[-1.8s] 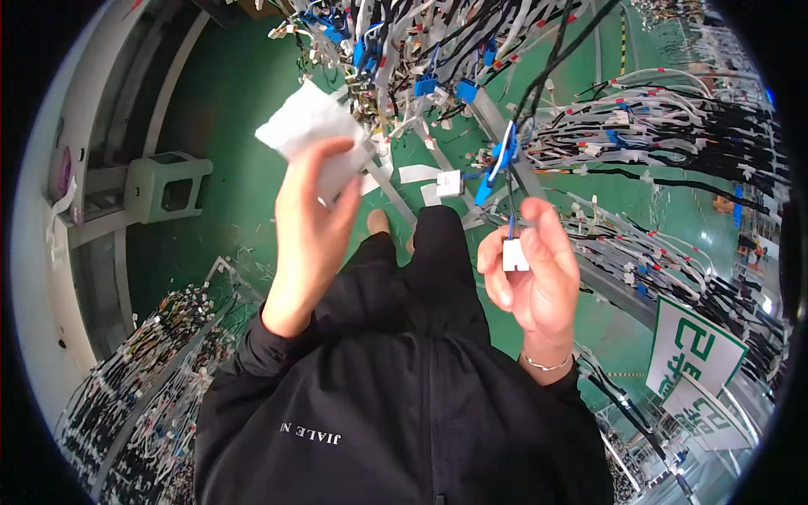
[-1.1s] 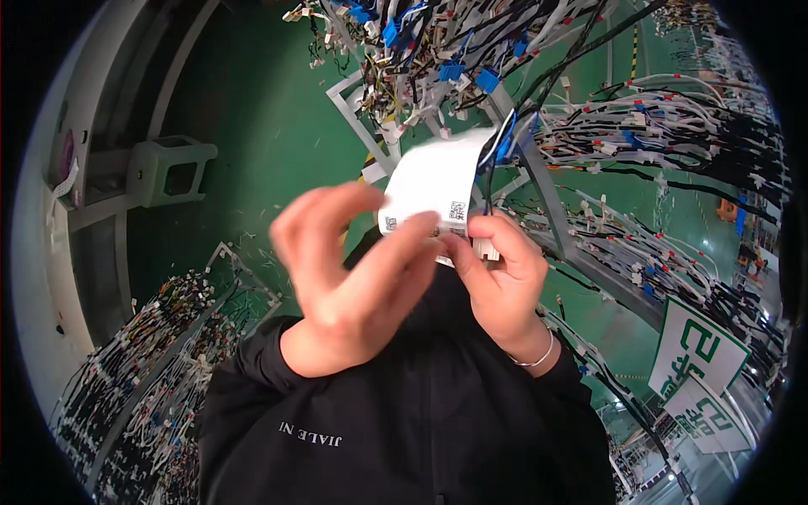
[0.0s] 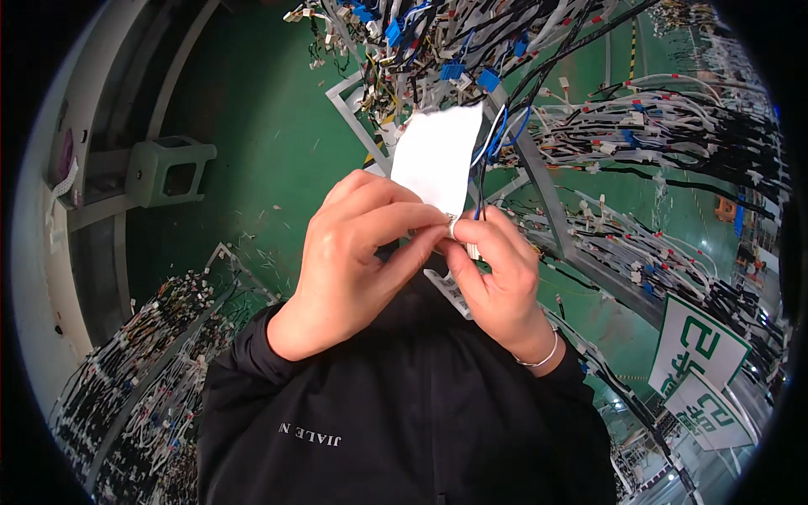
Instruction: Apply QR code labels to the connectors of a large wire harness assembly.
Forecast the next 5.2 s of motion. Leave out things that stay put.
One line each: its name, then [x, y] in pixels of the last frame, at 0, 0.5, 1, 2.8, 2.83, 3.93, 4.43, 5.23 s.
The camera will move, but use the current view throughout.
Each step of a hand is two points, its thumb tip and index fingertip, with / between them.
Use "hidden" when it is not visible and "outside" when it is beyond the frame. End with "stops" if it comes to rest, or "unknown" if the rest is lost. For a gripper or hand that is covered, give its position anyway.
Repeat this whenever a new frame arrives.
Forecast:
white sheet of QR code labels: [437, 162] [433, 211] [450, 286] [507, 338] [507, 337] [496, 337] [499, 336] [473, 308]
wire harness with blue and white connectors: [496, 139] [490, 152] [489, 171] [479, 195] [480, 195] [478, 193] [485, 185] [501, 155]
small QR code label: [451, 225] [460, 165] [525, 137] [479, 304] [479, 304] [468, 293] [484, 275] hidden
left hand: [414, 229]/[423, 214] [430, 157]/[437, 148] [517, 128]/[518, 132] [451, 296]/[472, 306] [451, 296]/[471, 306] [436, 281]/[464, 287] [440, 285]/[486, 267] [478, 242]/[481, 216]
right hand: [447, 242]/[455, 228] [468, 241]/[470, 238] [502, 273]/[516, 203] [504, 282]/[443, 289] [503, 283]/[442, 289] [481, 285]/[434, 275] [498, 270]/[451, 263] [496, 235]/[456, 228]

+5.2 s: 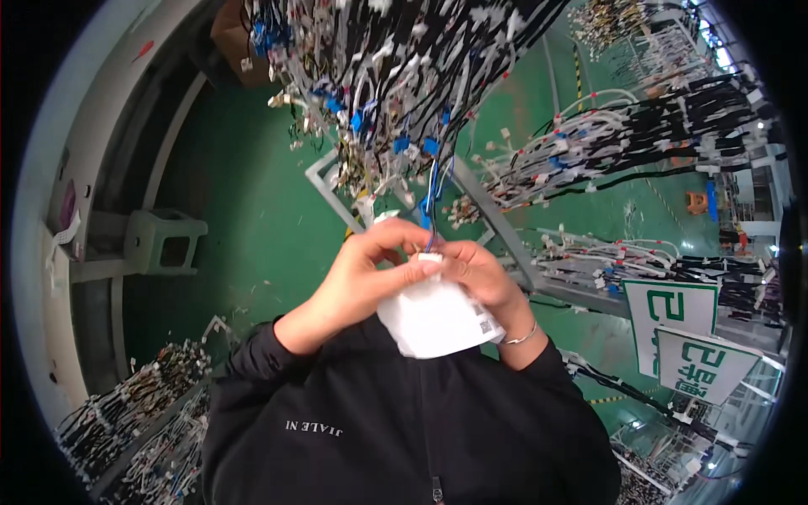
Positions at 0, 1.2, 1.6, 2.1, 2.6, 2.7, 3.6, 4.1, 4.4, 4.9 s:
white sheet of QR code labels: [436, 318] [467, 276] [457, 328] [422, 405] [337, 363] [311, 352] [232, 83] [309, 43] [326, 44] [356, 74]
wire harness with blue and white connectors: [432, 202] [396, 165] [387, 163] [400, 165] [342, 150] [349, 149] hidden hidden hidden hidden
left hand: [427, 266]/[428, 249] [385, 201]/[388, 201] [372, 199]/[377, 189] [398, 211]/[403, 199] [276, 244]/[287, 242] [237, 247]/[247, 243] [190, 107]/[197, 104] [247, 34]/[251, 36] [266, 14]/[269, 15] [304, 12]/[307, 15]
right hand: [441, 259]/[413, 262] [490, 262]/[486, 254] [474, 320]/[470, 312] [467, 389]/[467, 385] [350, 324]/[350, 314] [320, 310]/[319, 299] [243, 62]/[247, 57] [335, 33]/[359, 35] [349, 36]/[362, 50] [377, 70]/[380, 85]

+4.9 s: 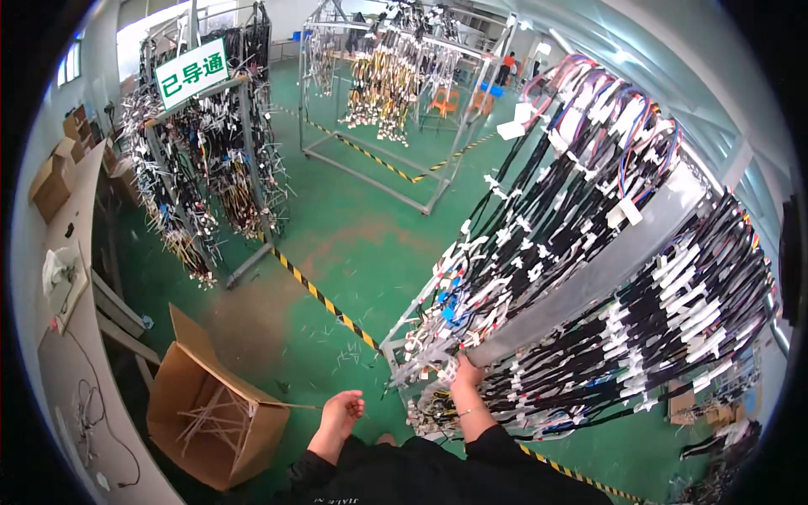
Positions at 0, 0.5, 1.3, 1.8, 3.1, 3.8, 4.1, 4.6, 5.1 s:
white sheet of QR code labels: [444, 371] [426, 365] [424, 365] [421, 384] [371, 375] [371, 339] [370, 317] [372, 326] [374, 339]
wire harness with blue and white connectors: hidden hidden hidden hidden [451, 223] [414, 218] [426, 238] [456, 254] [441, 221]
left hand: [351, 396]/[358, 394] [370, 343]/[376, 343] [375, 315]/[381, 317] [362, 307]/[369, 306] [509, 220]/[524, 214] [460, 213]/[486, 225] [473, 225]/[499, 223] [502, 232]/[516, 214] [448, 174]/[448, 185]
right hand: [463, 353]/[469, 356] [468, 360]/[471, 358] [462, 359]/[471, 373] [475, 370]/[494, 373] [408, 385]/[417, 385] [409, 343]/[414, 346] [405, 320]/[410, 322] [406, 327]/[408, 327] [404, 346]/[406, 346]

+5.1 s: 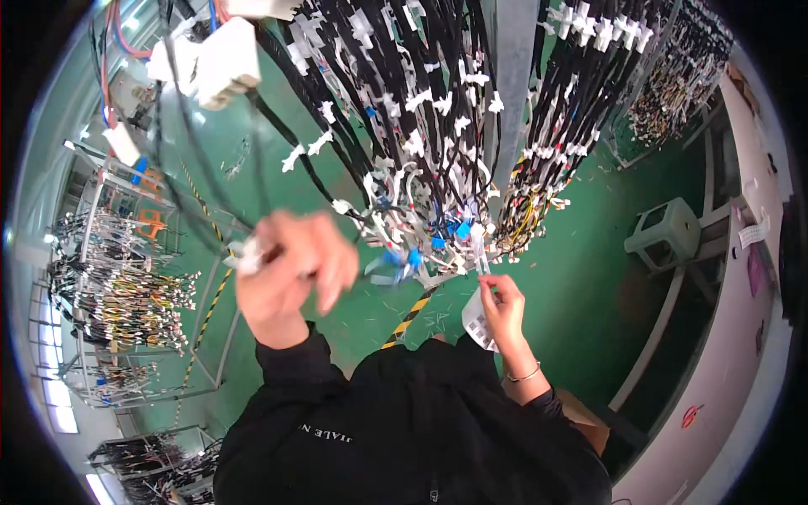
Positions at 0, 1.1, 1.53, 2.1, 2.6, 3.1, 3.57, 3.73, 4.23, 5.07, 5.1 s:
white sheet of QR code labels: [478, 319] [536, 294] [438, 350] [407, 438] [415, 413] [443, 384] [455, 398] [458, 389] [464, 388] [469, 354] [466, 352]
wire harness with blue and white connectors: [396, 260] [434, 323] [495, 358] [476, 402] [491, 375] [514, 358] [515, 354] [515, 352] [520, 348] [519, 335] [519, 334]
small QR code label: hidden hidden hidden hidden hidden hidden hidden hidden [484, 406] [480, 374] [479, 374]
left hand: [295, 245]/[314, 245] [417, 291]/[428, 284] [480, 374]/[470, 331] [497, 424]/[453, 417] [514, 395]/[499, 402] [526, 391]/[511, 395] [515, 387]/[509, 396] [513, 388]/[504, 399] [454, 412]/[443, 414] [490, 385]/[469, 380] [490, 385]/[469, 381]
right hand: [485, 284]/[484, 280] [548, 279]/[540, 283] [511, 341]/[447, 324] [461, 420]/[389, 376] [481, 381]/[394, 361] [507, 362]/[441, 354] [514, 374]/[484, 373] [502, 364]/[487, 363] [509, 360]/[492, 359] [507, 347]/[496, 345] [508, 348]/[496, 347]

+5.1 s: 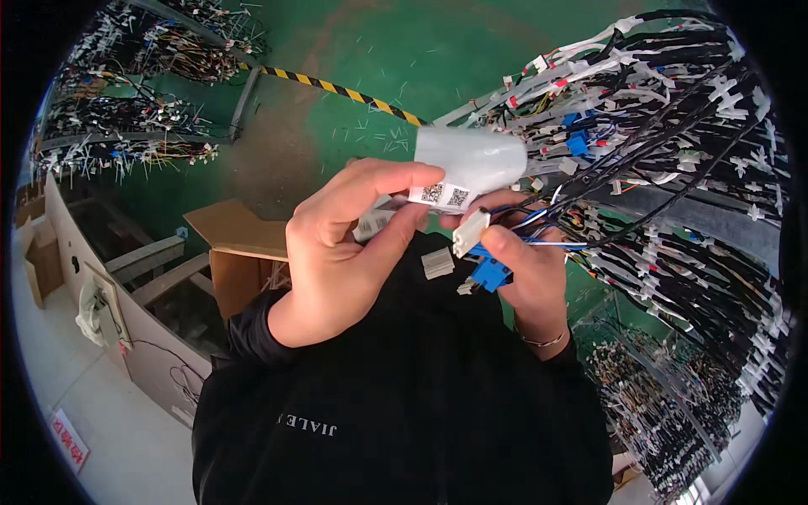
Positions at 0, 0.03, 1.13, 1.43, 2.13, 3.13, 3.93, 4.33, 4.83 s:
white sheet of QR code labels: [465, 168] [467, 162] [499, 142] [493, 141] [479, 176] [459, 201] [458, 221] stops
wire harness with blue and white connectors: [502, 240] [503, 240] [501, 241] [503, 245] [506, 254] [512, 248] [515, 267] stops
small QR code label: [432, 193] [432, 191] [433, 182] [427, 203] [431, 223] [448, 264] [452, 286] stops
left hand: [416, 213]/[429, 176] [416, 213]/[427, 176] [407, 204]/[418, 179] [407, 204]/[408, 190] [404, 244]/[421, 215] [409, 262]/[427, 262] [428, 294]/[443, 298] stops
right hand: [489, 226]/[471, 207] [486, 227]/[468, 208] [475, 234]/[470, 210] [473, 239]/[468, 220] [481, 248]/[474, 236] [479, 244]/[474, 232] [472, 273]/[469, 261] [470, 274]/[467, 263] unknown

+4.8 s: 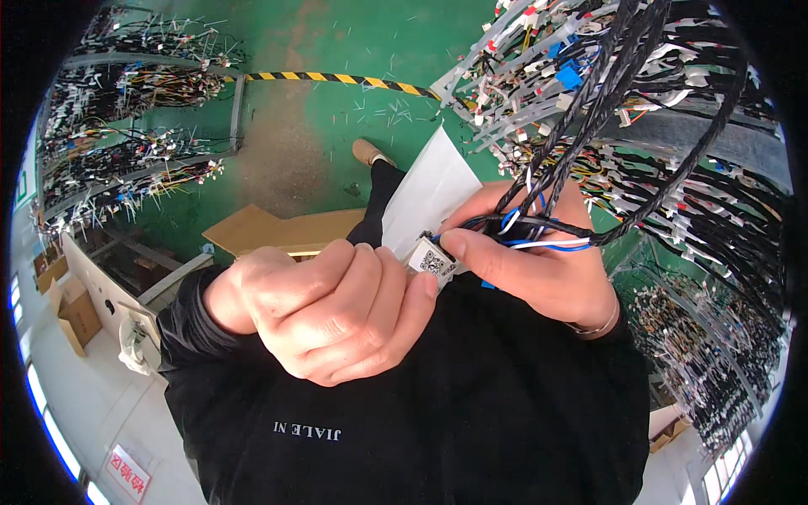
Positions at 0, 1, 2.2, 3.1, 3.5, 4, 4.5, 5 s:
white sheet of QR code labels: [429, 191] [437, 189] [421, 172] [429, 148] [434, 148] [441, 137] [431, 150] [453, 125]
wire harness with blue and white connectors: [508, 229] [516, 228] [514, 188] [507, 201] [508, 201] [513, 198] [511, 195] [505, 194]
small QR code label: [432, 263] [442, 257] [463, 171] [466, 191] [464, 189] [474, 184] [489, 169] [459, 176]
left hand: [403, 278]/[416, 278] [408, 284]/[425, 268] [395, 194]/[348, 171] [392, 200]/[394, 172] [387, 191]/[393, 174] [399, 204]/[400, 178] [403, 205]/[401, 180] [392, 183]/[401, 165]

